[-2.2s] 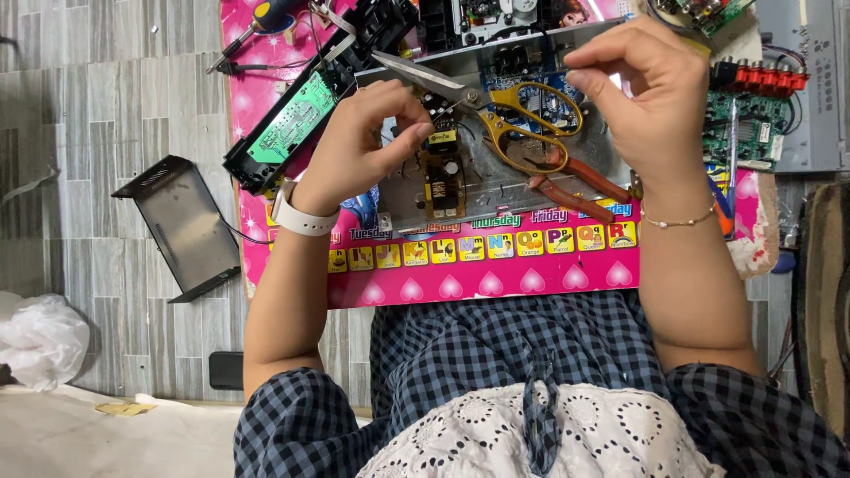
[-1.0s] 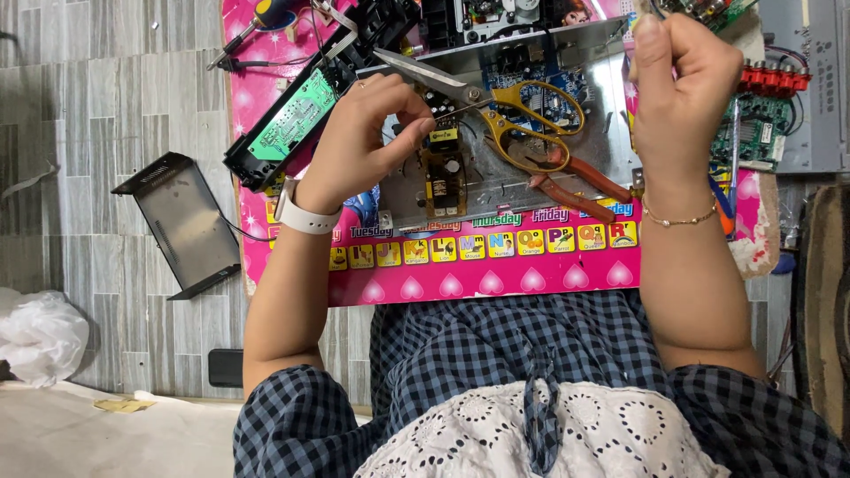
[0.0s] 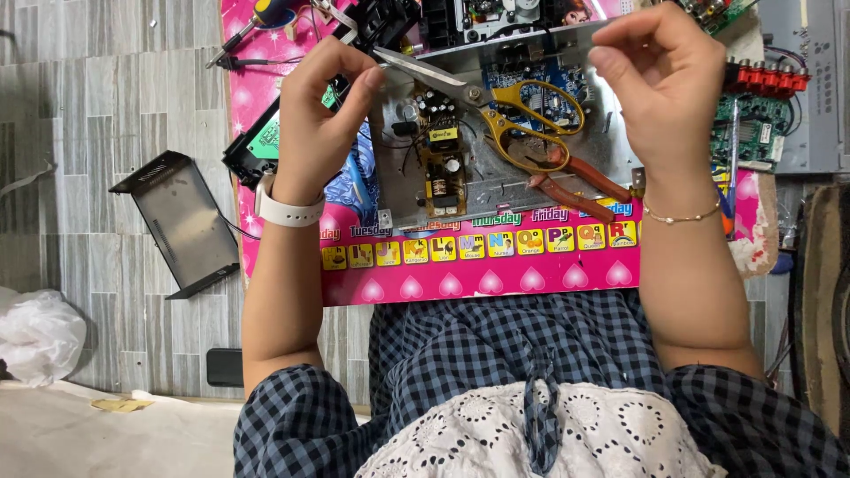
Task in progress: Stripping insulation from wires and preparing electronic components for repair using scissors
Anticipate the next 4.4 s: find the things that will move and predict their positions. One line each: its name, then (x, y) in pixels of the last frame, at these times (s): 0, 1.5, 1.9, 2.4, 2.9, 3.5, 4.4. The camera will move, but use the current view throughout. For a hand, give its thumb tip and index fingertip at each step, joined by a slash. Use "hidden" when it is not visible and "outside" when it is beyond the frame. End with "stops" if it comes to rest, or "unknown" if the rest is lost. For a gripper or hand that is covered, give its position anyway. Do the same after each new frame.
long thin black wire: (485, 60) (533, 63) (487, 49) (463, 69) (442, 83) (430, 69) (500, 59)
left hand: (381, 76)/(374, 83) (401, 91)/(390, 98) (384, 74)/(377, 82) (365, 66)/(364, 75) (379, 106)/(376, 111) (306, 48)/(313, 53) (368, 74)/(369, 80)
right hand: (590, 54)/(602, 40) (693, 8)/(664, 81) (642, 17)/(615, 11) (556, 92)/(559, 51) (492, 127)/(491, 76) (529, 91)/(540, 71) (639, 30)/(633, 47)

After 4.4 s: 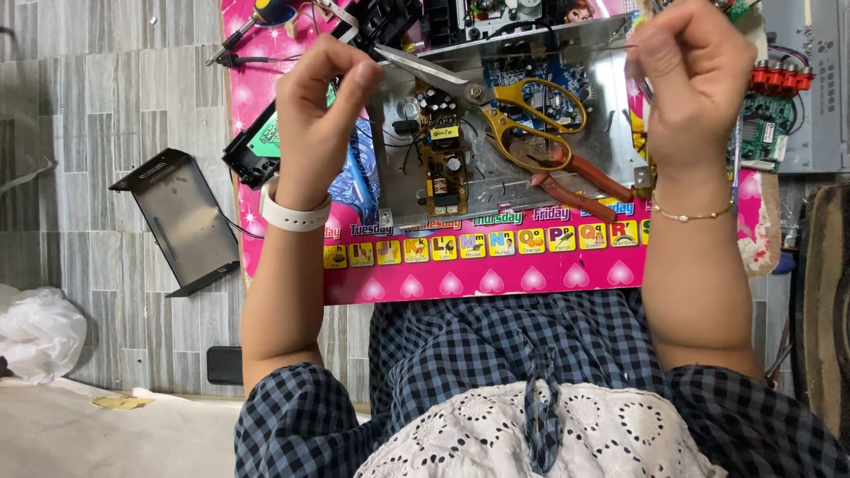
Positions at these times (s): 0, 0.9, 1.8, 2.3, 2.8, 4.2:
long thin black wire: (505, 57) (507, 54) (518, 45) (546, 51) (548, 54) (505, 43)
left hand: (372, 71)/(373, 77) (384, 70)/(382, 83) (371, 69)/(367, 78) (398, 83)/(391, 92) (400, 86)/(392, 94) (376, 67)/(373, 77)
right hand: (646, 29)/(639, 46) (637, 22)/(636, 36) (686, 11)/(676, 14) (743, 2)/(714, 21) outside/(715, 71) (636, 24)/(647, 16)

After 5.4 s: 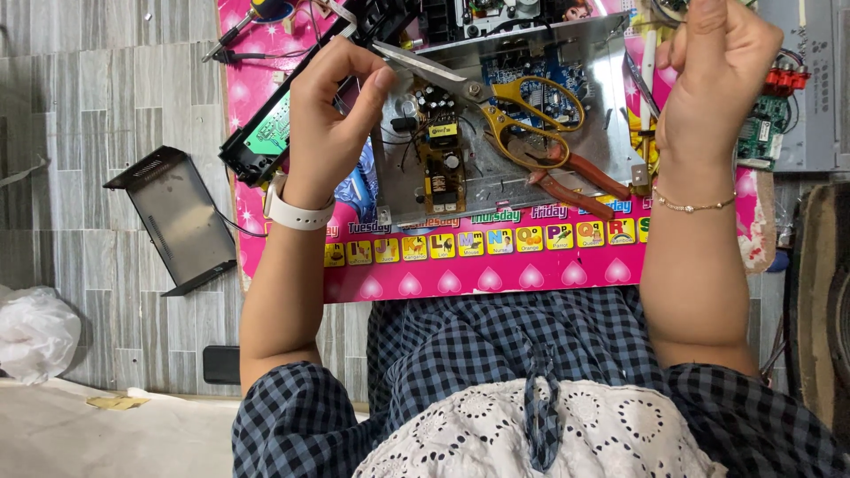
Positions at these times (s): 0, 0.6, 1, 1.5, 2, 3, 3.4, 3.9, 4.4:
long thin black wire: (531, 45) (472, 60) (381, 125) (481, 134) (496, 138) (490, 132) (486, 119) (493, 125) (474, 116)
left hand: (392, 76)/(384, 85) (330, 61)/(333, 40) (502, 147)/(500, 142) (477, 137)/(475, 132) (479, 130)/(473, 132) (467, 126)/(452, 136) (449, 120)/(442, 117) (453, 127)/(446, 123) (447, 121)/(439, 113)
right hand: outside/(682, 44) (612, 39)/(594, 60) (502, 142)/(546, 161) (500, 132)/(506, 127) (518, 121)/(519, 141) (507, 123)/(515, 97) (517, 121)/(524, 109) (536, 113)/(546, 133) (512, 139)/(534, 77)

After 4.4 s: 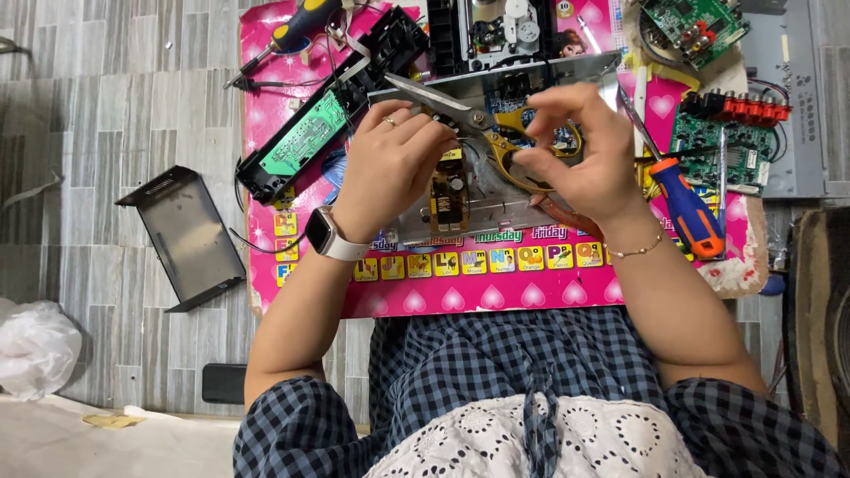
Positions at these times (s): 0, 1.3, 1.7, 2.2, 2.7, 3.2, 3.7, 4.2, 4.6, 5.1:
long thin black wire: (478, 135) (507, 121) (465, 125) (462, 120) (491, 103) (531, 71) (495, 51) (490, 62) (463, 67) (465, 71)
left hand: (452, 140)/(445, 133) (452, 140)/(445, 136) (432, 115)/(427, 120) (413, 103)/(411, 105) (424, 108)/(422, 115) (409, 99)/(404, 104) (350, 72)/(350, 47) (357, 78)/(359, 57) (319, 68)/(318, 47) (346, 80)/(329, 88)
right hand: (513, 157)/(534, 101) (567, 88)/(590, 134) (523, 136)/(527, 105) (518, 131)/(526, 124) (568, 80)/(571, 96) (676, 33)/(661, 82) (651, 29)/(633, 57) (617, 53)/(624, 58) (612, 53)/(618, 50) (586, 81)/(597, 80)

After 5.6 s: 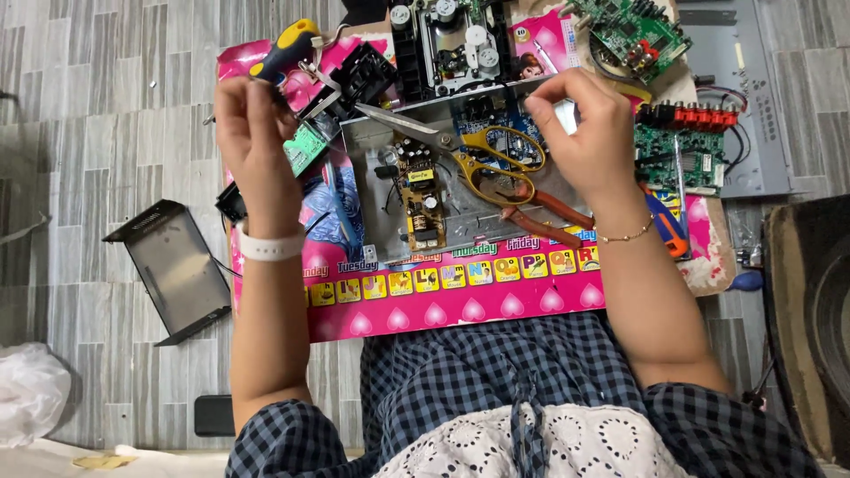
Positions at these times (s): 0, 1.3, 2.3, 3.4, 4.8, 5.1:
long thin black wire: (438, 109) (530, 94) stops
short thin black wire: (282, 113) (327, 132) (451, 171) (473, 184) (430, 175) (444, 178)
left hand: (260, 89)/(266, 91) (358, 132)/(355, 132) (427, 243)/(465, 222) (438, 183)/(440, 181) (411, 160)/(424, 158) (438, 176)/(451, 172)
right hand: (532, 102)/(539, 102) (549, 100)/(526, 98) (463, 170)/(456, 176) (452, 176)/(448, 175) (443, 188)/(433, 186) (437, 196)/(432, 198)

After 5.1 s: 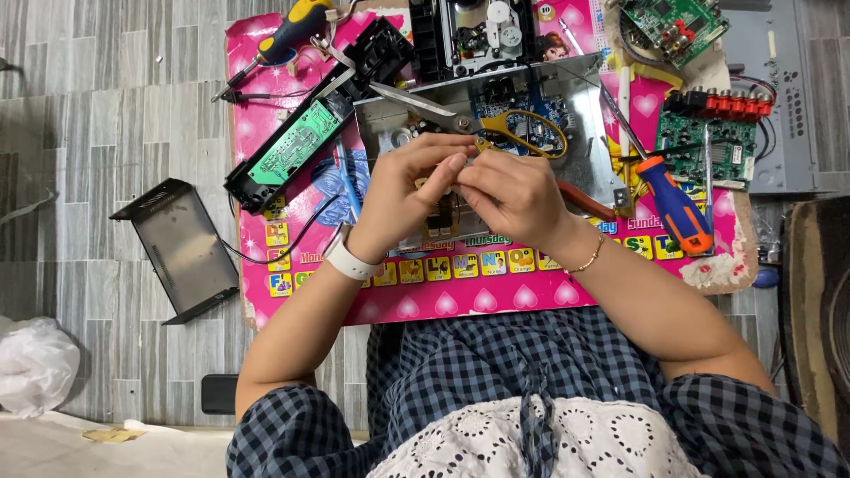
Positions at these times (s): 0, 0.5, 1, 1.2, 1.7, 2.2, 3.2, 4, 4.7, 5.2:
left hand: (460, 159)/(473, 155) (450, 146)/(460, 145) (463, 162)/(469, 165) (466, 165)/(470, 168) (466, 164)/(474, 163) (452, 179)/(460, 167) (459, 160)/(462, 168) (456, 166)/(463, 171) (458, 174)/(461, 182) (462, 199)/(470, 183)
right hand: (457, 180)/(452, 182) (468, 174)/(469, 168) (474, 156)/(471, 154) (477, 154)/(473, 154) (478, 149)/(479, 150) (479, 157)/(477, 152) (473, 143)/(468, 146) (478, 163)/(474, 160) (469, 161)/(470, 159) (480, 163)/(485, 163)

